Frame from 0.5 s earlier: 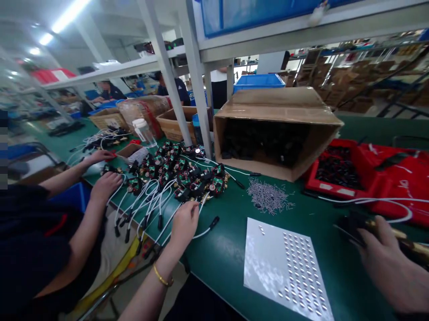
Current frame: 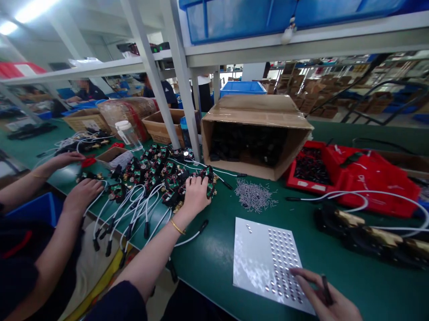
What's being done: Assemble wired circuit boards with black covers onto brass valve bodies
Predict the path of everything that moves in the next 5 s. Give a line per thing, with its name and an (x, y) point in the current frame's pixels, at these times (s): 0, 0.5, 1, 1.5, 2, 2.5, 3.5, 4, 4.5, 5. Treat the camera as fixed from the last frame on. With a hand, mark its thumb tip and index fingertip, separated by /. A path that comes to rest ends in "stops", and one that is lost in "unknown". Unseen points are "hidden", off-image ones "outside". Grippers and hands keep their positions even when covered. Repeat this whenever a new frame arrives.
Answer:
brass valve body with circuit board and white cable: (206, 190) (239, 246) (238, 243) (230, 249) (236, 258) (236, 275) (234, 273) (240, 269) (244, 250) (245, 247)
black tweezers: hidden (267, 242) (260, 264) (322, 305) (318, 308) (319, 308) (320, 310) (320, 308) (292, 260) (289, 260)
left hand: (209, 196)/(208, 179) (235, 260)/(244, 221) (240, 260)/(230, 228) (242, 263)/(233, 236) (249, 279)/(242, 241) (246, 292)/(245, 255) (245, 294)/(241, 256) (252, 293)/(241, 248) (254, 274)/(242, 232) (254, 271)/(241, 231)

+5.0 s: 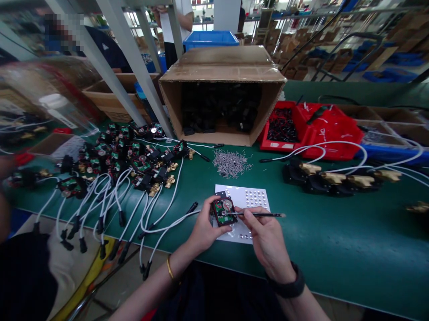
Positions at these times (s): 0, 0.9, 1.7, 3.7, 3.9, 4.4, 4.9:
black plastic cover: hidden hidden hidden hidden (286, 203) (275, 207) (239, 213)
black tweezers: (260, 215) (259, 213) (258, 211) hidden (292, 217) (279, 193) (245, 204)
left hand: (232, 230)/(219, 199) (232, 228)/(220, 198) (228, 224)/(219, 204) (228, 221)/(218, 193) (232, 225)/(221, 196) (229, 226)/(219, 195) (230, 231)/(228, 199)

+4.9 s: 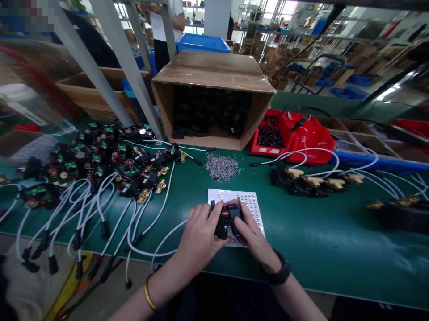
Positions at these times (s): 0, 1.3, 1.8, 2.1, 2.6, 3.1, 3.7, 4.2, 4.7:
brass valve body with circuit board and white cable: (220, 221) (213, 211) (215, 212) (223, 210) (226, 207) (223, 210) (223, 211) (224, 209) (219, 216)
black plastic cover: (235, 218) (221, 209) (218, 212) (226, 210) (228, 207) (224, 211) (224, 211) (225, 210) (215, 223)
black tweezers: (240, 209) (234, 216) (233, 212) (241, 219) (244, 213) (240, 216) (239, 215) (241, 208) (233, 220)
left hand: (225, 237)/(223, 204) (222, 227)/(210, 198) (209, 201)/(214, 198) (209, 219)/(203, 194) (164, 194)/(163, 190) (216, 229)/(211, 189) (220, 225)/(225, 197) (220, 228)/(221, 198) (204, 189)/(206, 179)
right hand: (234, 218)/(229, 203) (221, 218)/(218, 211) (217, 221)/(219, 207) (229, 219)/(228, 216) (228, 219)/(230, 214) (223, 222)/(227, 215) (222, 220)/(228, 215) (226, 218)/(229, 211) (239, 227)/(228, 219)

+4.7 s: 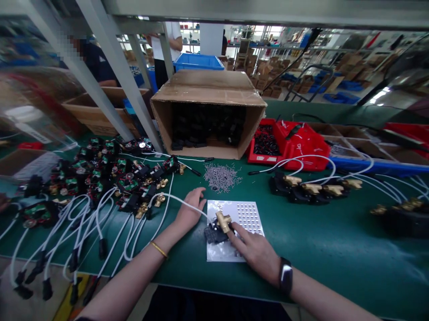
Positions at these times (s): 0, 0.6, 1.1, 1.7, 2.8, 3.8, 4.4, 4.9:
brass valve body with circuit board and white cable: (219, 228) (223, 227) (223, 227) (223, 227) (221, 239) stops
black plastic cover: (215, 235) (223, 233) (223, 233) (223, 233) (225, 246) (218, 248) stops
black tweezers: (233, 232) (226, 182) (247, 199) (254, 215) (243, 235) (253, 232) (224, 286) (232, 261)
right hand: (240, 240)/(228, 232) (225, 190)/(227, 189) (242, 211)/(236, 210) (239, 219)/(239, 219) (242, 241)/(234, 230) (242, 239)/(239, 239) (227, 270)/(219, 268) (232, 261)/(224, 260)

